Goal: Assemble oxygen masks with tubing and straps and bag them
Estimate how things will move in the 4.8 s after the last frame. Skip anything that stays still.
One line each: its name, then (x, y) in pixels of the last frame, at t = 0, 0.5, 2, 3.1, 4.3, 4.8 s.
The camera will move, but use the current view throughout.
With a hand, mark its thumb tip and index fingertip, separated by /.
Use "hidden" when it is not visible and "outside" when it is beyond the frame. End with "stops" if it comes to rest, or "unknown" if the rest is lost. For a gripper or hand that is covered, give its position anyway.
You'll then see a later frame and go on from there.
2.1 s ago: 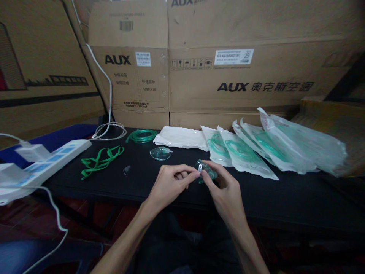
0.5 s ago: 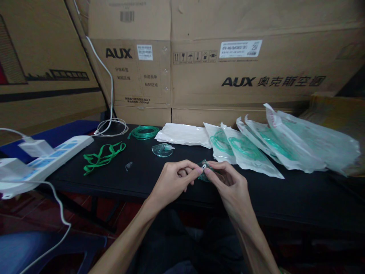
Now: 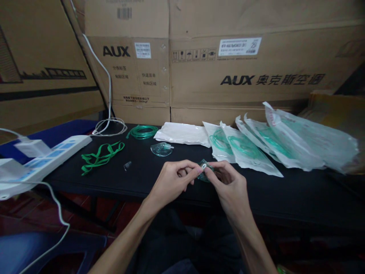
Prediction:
small metal nose clip: (204, 167) (204, 166) (201, 166) (203, 167) (192, 156) (194, 164)
left hand: (203, 169)/(202, 175) (202, 169)/(201, 174) (200, 165)/(203, 170) (199, 168)/(202, 174) (194, 162)/(193, 160) (198, 167)/(199, 162)
right hand: (204, 168)/(205, 168) (204, 169)/(205, 170) (205, 166)/(202, 158) (204, 171)/(203, 169) (199, 173)/(204, 161) (205, 169)/(201, 158)

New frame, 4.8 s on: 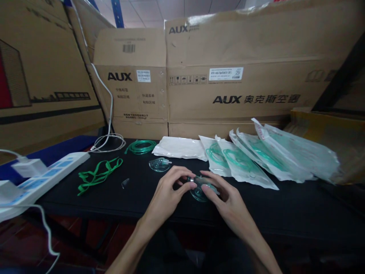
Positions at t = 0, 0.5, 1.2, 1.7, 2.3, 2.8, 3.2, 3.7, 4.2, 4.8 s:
clear green oxygen mask without strap: (202, 189) (205, 188) (205, 190) (205, 191) (207, 195) (206, 189) (206, 191) (202, 191) stops
small metal nose clip: (192, 180) (195, 183) (196, 183) (195, 186) (196, 193) (191, 188) (191, 187) (174, 186) hidden hidden
left hand: (195, 183)/(196, 178) (200, 190)/(199, 175) (199, 190)/(200, 178) (199, 192)/(202, 181) (196, 200)/(203, 189) (192, 194)/(196, 183) (190, 192)/(196, 179) (179, 193)/(180, 186) (133, 187)/(140, 174) (133, 184)/(134, 184)
right hand: (202, 185)/(199, 173) (207, 182)/(200, 176) (207, 183)/(200, 179) (207, 181)/(201, 181) (205, 183)/(198, 184) (200, 193)/(197, 180) (199, 194)/(197, 183) stops

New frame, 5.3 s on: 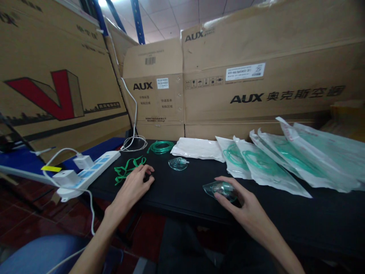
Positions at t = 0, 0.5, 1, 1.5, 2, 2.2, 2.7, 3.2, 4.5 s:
clear green oxygen mask without strap: (220, 190) (218, 185) (219, 183) (217, 186) (210, 168) (198, 157) (182, 164) (178, 163) (177, 162)
left hand: (151, 175)/(153, 171) (204, 173)/(214, 190) (214, 193)/(219, 180) (210, 185)/(214, 179) (187, 167)/(189, 157) (173, 161)/(175, 155) (176, 166)/(178, 159) (174, 165)/(175, 160) (262, 154)/(268, 162)
right hand: (216, 193)/(214, 181) (219, 194)/(218, 178) (225, 190)/(219, 175) (220, 194)/(214, 174) (206, 175)/(207, 162) (192, 161)/(197, 147) (187, 159)/(185, 156) (188, 167)/(183, 159) (190, 185)/(162, 185)

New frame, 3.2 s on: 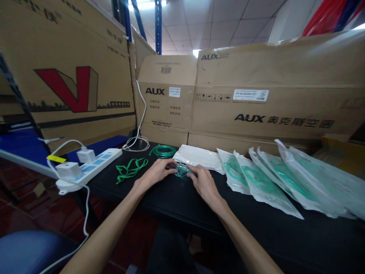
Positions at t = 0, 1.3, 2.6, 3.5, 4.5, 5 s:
white and clear packaging bag: (262, 186) (262, 186) (263, 174) (236, 141) (242, 138) (243, 143)
coil of green tubing: (258, 181) (258, 181) (261, 172) (235, 141) (242, 139) (244, 147)
clear oxygen mask with green strap: hidden hidden hidden (234, 145) (241, 143) (240, 158)
left hand: (177, 171)/(178, 166) (268, 171)/(272, 179) (252, 155)/(248, 156) (221, 141)/(216, 136) (228, 139)/(222, 133) (230, 143)/(224, 140)
right hand: (190, 174)/(186, 165) (196, 192)/(169, 189) (272, 185)/(264, 175) (266, 180)/(256, 177) (254, 167)/(253, 163) (247, 160)/(247, 159)

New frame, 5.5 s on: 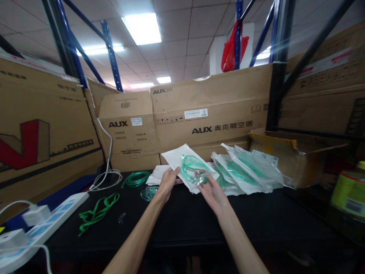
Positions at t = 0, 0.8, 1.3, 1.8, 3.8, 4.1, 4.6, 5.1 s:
white and clear packaging bag: (190, 167) (183, 167) (174, 170) stops
coil of green tubing: (194, 169) (212, 192) (237, 210) (236, 211) hidden (208, 238) (205, 208) (201, 211)
clear oxygen mask with green strap: (199, 178) (200, 180) (223, 191) (225, 192) hidden (196, 197) (182, 190) (180, 190)
left hand: (181, 166)/(183, 167) (169, 166)/(168, 165) (169, 166)/(163, 169) (185, 190)/(192, 174) (201, 181)/(199, 183) (196, 199)/(198, 193) (186, 194)/(185, 184) (186, 194)/(185, 184)
right hand: (203, 170)/(204, 171) (226, 194)/(225, 193) (252, 217)/(247, 210) (252, 219)/(247, 210) unknown

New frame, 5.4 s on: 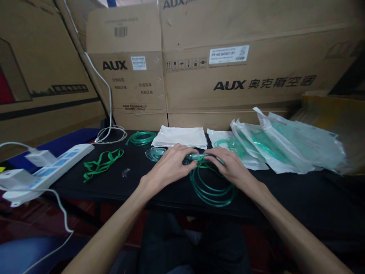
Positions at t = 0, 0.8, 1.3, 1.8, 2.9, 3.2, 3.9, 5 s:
coil of green tubing: (213, 183) (213, 183) (220, 190) (214, 183) (218, 185) (219, 186) (233, 156) (137, 118)
clear oxygen mask with green strap: (190, 158) (189, 163) (174, 162) (175, 179) hidden hidden (173, 178) (173, 178)
left hand: (196, 162)/(200, 153) (201, 166)/(199, 161) (186, 163)/(182, 156) (183, 182)/(187, 172) (214, 169)/(209, 162) (214, 172)/(211, 167) (216, 142)/(215, 140) (125, 115)/(126, 118)
right hand: (206, 157)/(201, 155) (207, 159)/(203, 164) (206, 161)/(202, 160) (218, 214)/(207, 188) (220, 201)/(221, 200) (227, 209)/(223, 200) (249, 190)/(237, 175) (223, 155)/(223, 147)

